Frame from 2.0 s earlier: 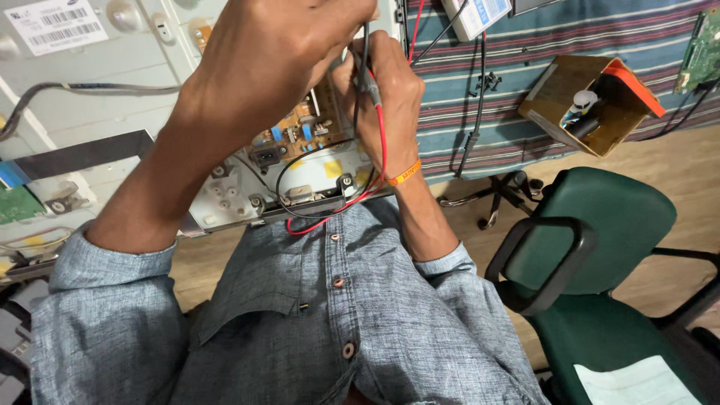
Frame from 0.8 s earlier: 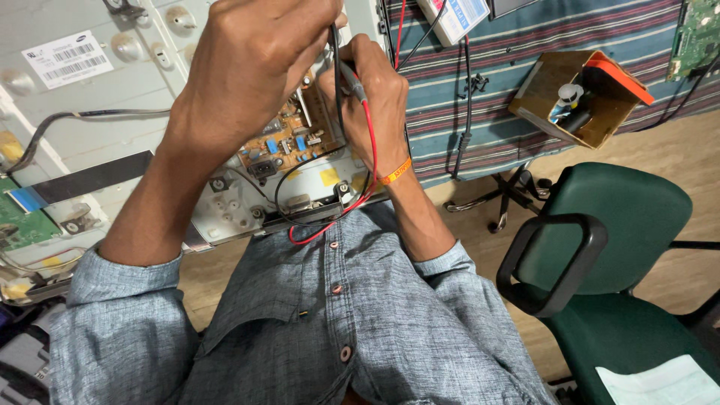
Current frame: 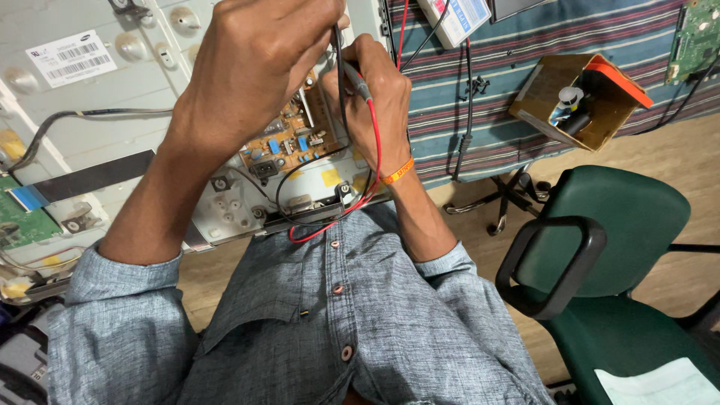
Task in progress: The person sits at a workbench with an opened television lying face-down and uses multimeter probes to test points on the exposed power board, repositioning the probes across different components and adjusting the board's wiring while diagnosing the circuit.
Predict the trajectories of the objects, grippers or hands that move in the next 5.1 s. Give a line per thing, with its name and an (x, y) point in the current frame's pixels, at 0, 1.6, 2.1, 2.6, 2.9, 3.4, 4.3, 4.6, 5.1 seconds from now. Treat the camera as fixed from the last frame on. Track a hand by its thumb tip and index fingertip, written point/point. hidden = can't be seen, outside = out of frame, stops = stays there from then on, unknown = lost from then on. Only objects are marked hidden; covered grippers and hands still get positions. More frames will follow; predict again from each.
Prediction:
grey test probe with red tip and red lead: (354, 79) (346, 75) (367, 76) (347, 63) (353, 64) (352, 60) (348, 62) (354, 60) (355, 42)
grey test probe with black lead: hidden hidden (315, 29) (298, 19) (290, 23) (291, 21) (276, 22) (284, 21) (286, 15)
small white connector with thin wires: hidden hidden hidden (313, 42) (314, 46) (315, 40) (302, 37) (307, 38) (311, 22)
left hand: (324, 35)/(325, 21) (316, 35)/(315, 22) (298, 33)/(297, 25) (263, 16)/(260, 14) (241, 29)/(246, 16) (248, 25)/(259, 14) (234, 31)/(241, 19) (240, 26)/(248, 16) (248, 20)/outside
right hand: (338, 69)/(353, 62) (331, 67)/(344, 62) (340, 61)/(351, 45) (322, 48)/(334, 39) (322, 49)/(339, 39) (320, 48)/(338, 36) (313, 51)/(338, 43) (316, 45)/(344, 38) (325, 37)/(340, 25)

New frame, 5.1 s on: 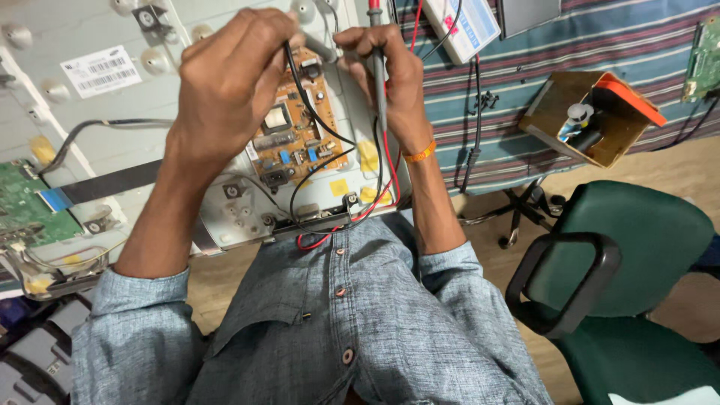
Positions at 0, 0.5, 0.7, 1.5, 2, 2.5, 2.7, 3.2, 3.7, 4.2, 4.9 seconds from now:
grey test probe with red tip and red lead: (379, 68) (370, 64) (406, 59) (383, 79) (385, 85) (389, 85) (386, 124) (369, 129) (368, 128) (370, 119) (372, 117)
grey test probe with black lead: (315, 46) (313, 56) (310, 57) (299, 63) (313, 69) (332, 58) (327, 57) (319, 62) (319, 64) (326, 71) (331, 67)
small white connector with thin wires: (339, 52) (336, 60) (362, 50) (343, 68) (346, 72) (353, 62) (351, 64) (346, 69) stops
left hand: (278, 51)/(285, 31) (278, 61)/(285, 41) (276, 60)/(283, 40) (268, 63)/(270, 48) (284, 73)/(289, 53) (311, 73)/(317, 57) (305, 70)/(312, 52) (300, 70)/(302, 58) (299, 73)/(302, 61) (300, 83)/(307, 67) (303, 79)/(309, 66)
right hand: (350, 62)/(365, 51) (347, 68)/(361, 61) (368, 57)/(386, 53) (352, 70)/(372, 73) (353, 74)/(372, 77) (368, 72)/(372, 64) (376, 103)/(371, 79) (356, 108)/(363, 106) (354, 103)/(361, 99) (354, 95)/(363, 99) (358, 93)/(367, 97)

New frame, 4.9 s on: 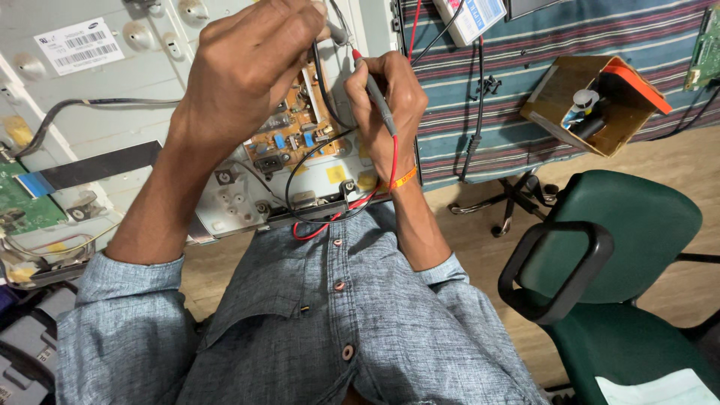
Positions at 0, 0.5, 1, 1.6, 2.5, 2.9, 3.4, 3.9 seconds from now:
grey test probe with red tip and red lead: (375, 92) (376, 91) (409, 98) (382, 56) stops
grey test probe with black lead: (334, 32) (334, 29) (327, 23) (330, 30) (321, 22) (324, 23) (325, 23) (341, 31)
left hand: (302, 45)/(310, 28) (302, 42)/(310, 28) (297, 40)/(306, 13) (318, 36)/(312, 13) (315, 29)/(307, 4) (318, 31)/(310, 5) (319, 30)/(314, 4) (328, 40)/(333, 9)
right hand: (360, 65)/(369, 70) (359, 64)/(370, 70) (390, 69)/(391, 58) (348, 47)/(371, 36) (346, 43)/(379, 30) (347, 45)/(380, 31) (348, 44)/(377, 30) (352, 48)/(381, 33)

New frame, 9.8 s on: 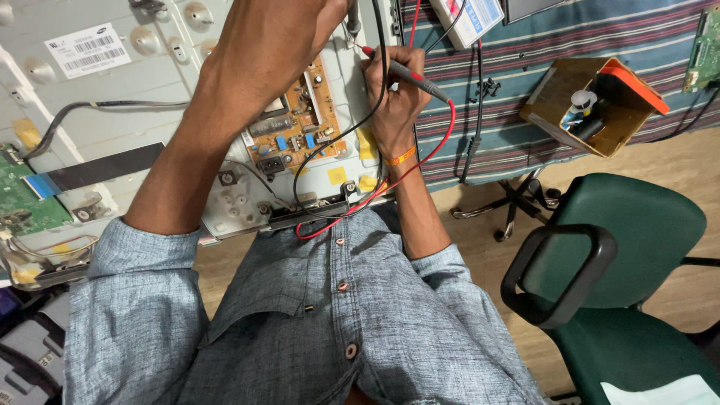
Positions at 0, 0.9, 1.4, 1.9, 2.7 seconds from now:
grey test probe with red tip and red lead: (407, 74) (415, 56) (404, 36) (406, 40) (418, 32)
right hand: (376, 54)/(383, 57) (385, 29)/(387, 44) (361, 2)/(369, 16) (379, 19)/(386, 24) (387, 11)/(394, 5)

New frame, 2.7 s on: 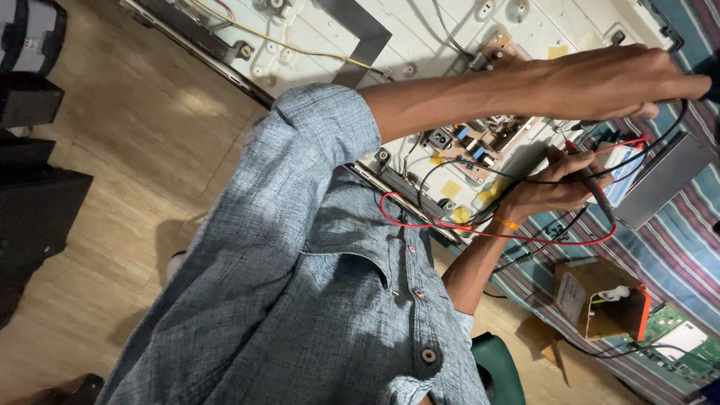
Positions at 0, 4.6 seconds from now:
grey test probe with red tip and red lead: (592, 183) (540, 188)
grey test probe with black lead: (641, 108) (590, 128)
left hand: (654, 113)/(673, 94) (582, 104)/(569, 102)
right hand: (595, 156)/(591, 155) (551, 158)/(561, 158)

